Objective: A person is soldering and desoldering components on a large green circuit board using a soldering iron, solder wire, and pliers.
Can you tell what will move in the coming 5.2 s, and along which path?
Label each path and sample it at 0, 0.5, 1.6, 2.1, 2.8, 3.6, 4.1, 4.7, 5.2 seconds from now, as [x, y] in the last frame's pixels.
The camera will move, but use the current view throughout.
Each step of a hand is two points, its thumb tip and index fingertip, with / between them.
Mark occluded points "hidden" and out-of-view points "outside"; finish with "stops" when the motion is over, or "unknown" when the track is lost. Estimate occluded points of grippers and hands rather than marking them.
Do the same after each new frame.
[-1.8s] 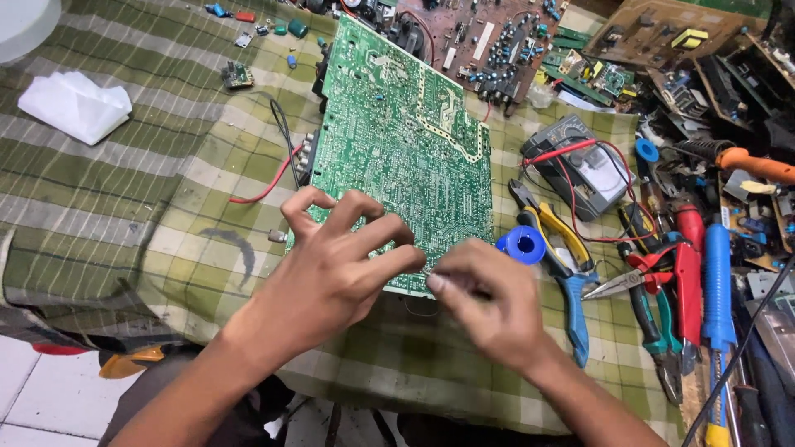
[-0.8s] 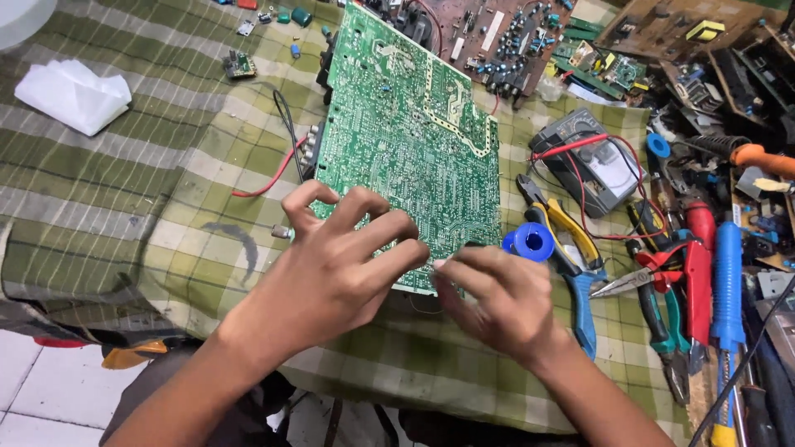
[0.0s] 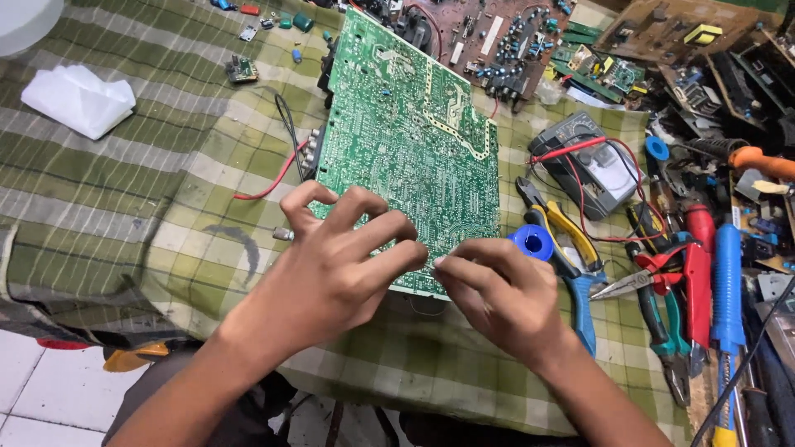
left hand: [383, 241]/[407, 263] [367, 246]/[412, 266] [376, 251]/[405, 258] [434, 297]/[399, 273] [357, 244]/[339, 238] [372, 233]/[343, 233] [363, 238]/[347, 233] [336, 265]/[329, 233] [351, 270]/[333, 240]
right hand: [438, 270]/[442, 259] [443, 277]/[434, 277] [477, 261]/[467, 250] [446, 281]/[444, 279] [533, 223]/[528, 219] [646, 187]/[645, 193] [651, 183]/[654, 190] [734, 210]/[733, 215] [733, 208]/[710, 212]

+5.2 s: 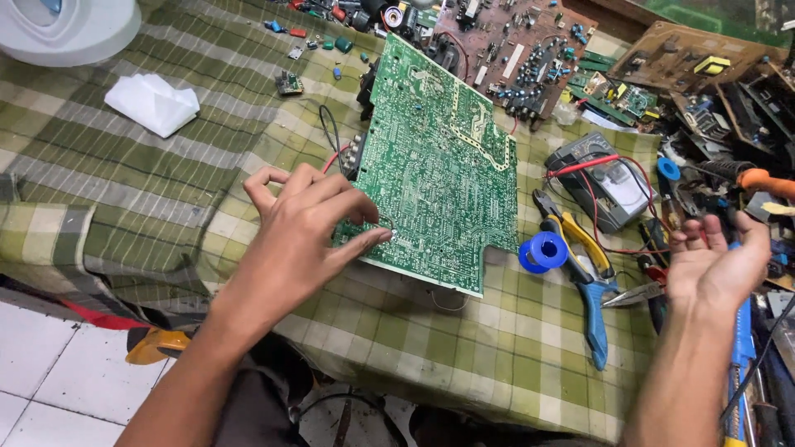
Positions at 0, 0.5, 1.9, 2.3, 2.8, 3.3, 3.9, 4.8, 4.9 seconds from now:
blue solder wire spool: [544, 252] [545, 249] [488, 318] [489, 327] [509, 399] [336, 306] [334, 285] [345, 285] [350, 284]
orange-handled soldering iron: [754, 180] [754, 180] [754, 180] [754, 180] [754, 180] [754, 180] [755, 180] [773, 203] [776, 207]
left hand: [391, 250]/[377, 225] [398, 254]/[384, 230] [497, 325]/[502, 283] [460, 323]/[504, 294] [508, 394]/[522, 371] [373, 314]/[361, 287] [355, 302]/[357, 263] [365, 305]/[346, 255] [371, 303]/[349, 251]
right hand: [738, 219]/[717, 224] [524, 255]/[528, 224] [549, 285]/[549, 279] [525, 285]/[522, 284] [561, 246]/[561, 246] [729, 220]/[720, 220] outside/[794, 201] outside outside/[790, 207]

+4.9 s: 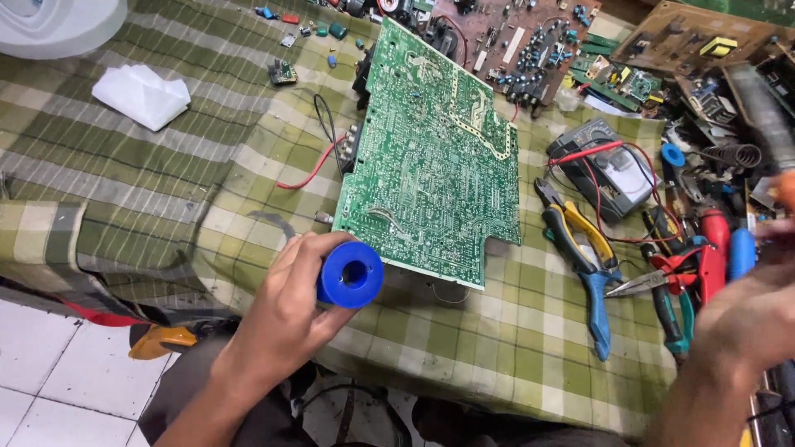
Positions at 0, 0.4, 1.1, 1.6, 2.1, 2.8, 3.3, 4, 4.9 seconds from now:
blue solder wire spool: [349, 276] [350, 268] [350, 267] [353, 267] [353, 267] [277, 229] [269, 218] stops
orange-handled soldering iron: [783, 189] [578, 251] [509, 256] [505, 255] [505, 255] [515, 260] [547, 277] [543, 261] [535, 252]
left hand: [371, 294]/[347, 241] [372, 287]/[349, 237] [374, 279]/[350, 237] [372, 279]/[351, 237] [373, 278]/[352, 236] [297, 242]/[276, 211] [267, 250]/[227, 165] [387, 250]/[379, 237] [381, 236]/[373, 223]
right hand: outside [616, 280]/[619, 266] [573, 295]/[571, 280] [572, 299]/[569, 284] [572, 300]/[570, 285] [572, 302]/[572, 288] [580, 300]/[577, 287] [584, 293]/[583, 283] [595, 290]/[591, 279]

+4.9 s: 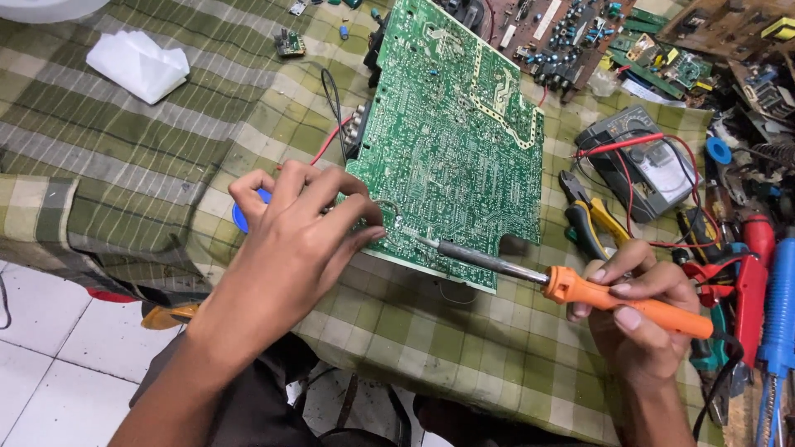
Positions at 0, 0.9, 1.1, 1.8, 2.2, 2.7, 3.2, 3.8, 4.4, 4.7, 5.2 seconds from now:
orange-handled soldering iron: [564, 286] [560, 285] [557, 287] [545, 290] stops
left hand: [381, 239]/[373, 224] [330, 245]/[386, 237] [320, 240]/[385, 246] [332, 236]/[388, 237] [330, 232]/[382, 238] [317, 230]/[398, 219] [390, 228]/[396, 225] [392, 240]/[400, 223] [361, 231]/[398, 227] [362, 236]/[397, 223] [348, 232]/[409, 220]
right hand: [625, 313]/[621, 299] [622, 313]/[619, 298] [618, 316]/[615, 299] [607, 316]/[604, 304] [605, 317]/[602, 303] stops

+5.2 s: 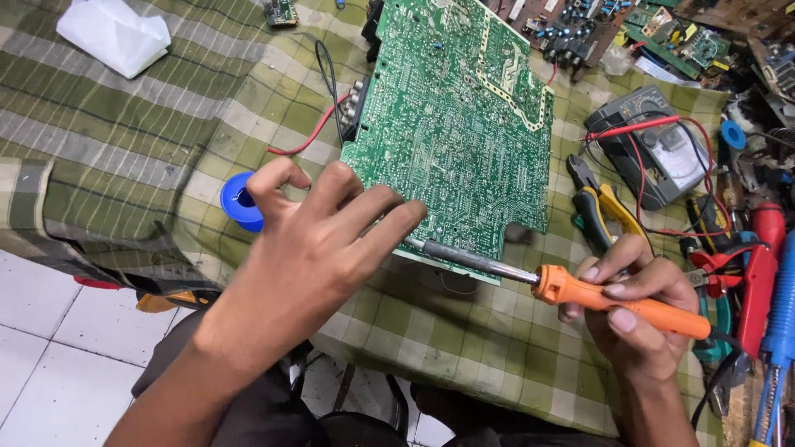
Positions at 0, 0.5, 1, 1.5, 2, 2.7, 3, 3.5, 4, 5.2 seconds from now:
orange-handled soldering iron: [554, 284] [555, 284] [554, 285] [553, 286] [553, 286] [556, 285] [566, 283] [617, 254] [583, 187] [531, 184]
left hand: [348, 221]/[415, 209] [375, 214]/[403, 210] [361, 213]/[402, 212] [345, 214]/[407, 210] [366, 208]/[397, 214] [364, 218]/[396, 211] [372, 222]/[398, 212] [409, 222]/[410, 212] [451, 228]/[447, 231] [422, 221]/[432, 229]
right hand: [617, 313]/[613, 299] [617, 316]/[617, 298] [617, 315]/[614, 297] [615, 316]/[613, 298] [618, 313]/[615, 299] [620, 314]/[616, 299] [630, 314]/[630, 298] [683, 310]/[677, 299] [496, 272]/[522, 248] [480, 244]/[487, 229]

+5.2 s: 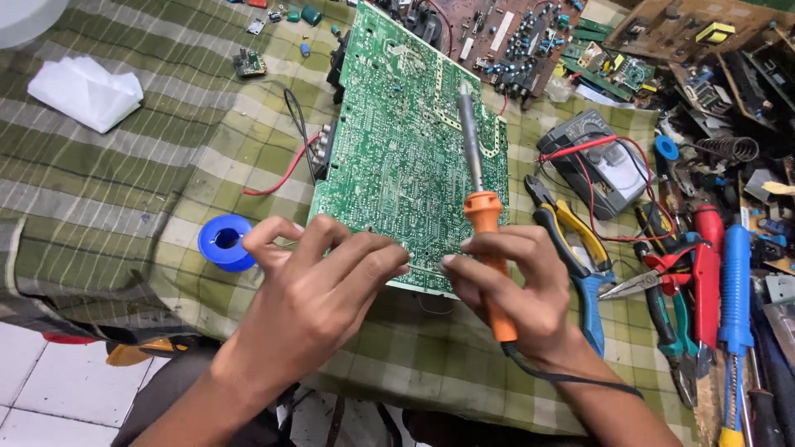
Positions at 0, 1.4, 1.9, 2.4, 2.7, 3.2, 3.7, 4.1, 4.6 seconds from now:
orange-handled soldering iron: [483, 211] [475, 232] [486, 230] [560, 234] [533, 263] [518, 262] [513, 265] [511, 269] [512, 279]
left hand: [388, 252]/[397, 259] [385, 256]/[411, 270] [358, 254]/[363, 260] [301, 265]/[344, 261] [343, 266]/[343, 265] [350, 264]/[342, 266] [348, 263]/[345, 270] [341, 257]/[338, 272] [342, 259]/[340, 273]
right hand: [445, 268]/[449, 254] [457, 276]/[445, 271] [489, 270]/[492, 266] [599, 252]/[619, 241] [575, 274]/[584, 260] [558, 271]/[567, 262] [553, 277]/[562, 267] [550, 284]/[559, 274] [547, 299]/[558, 289]

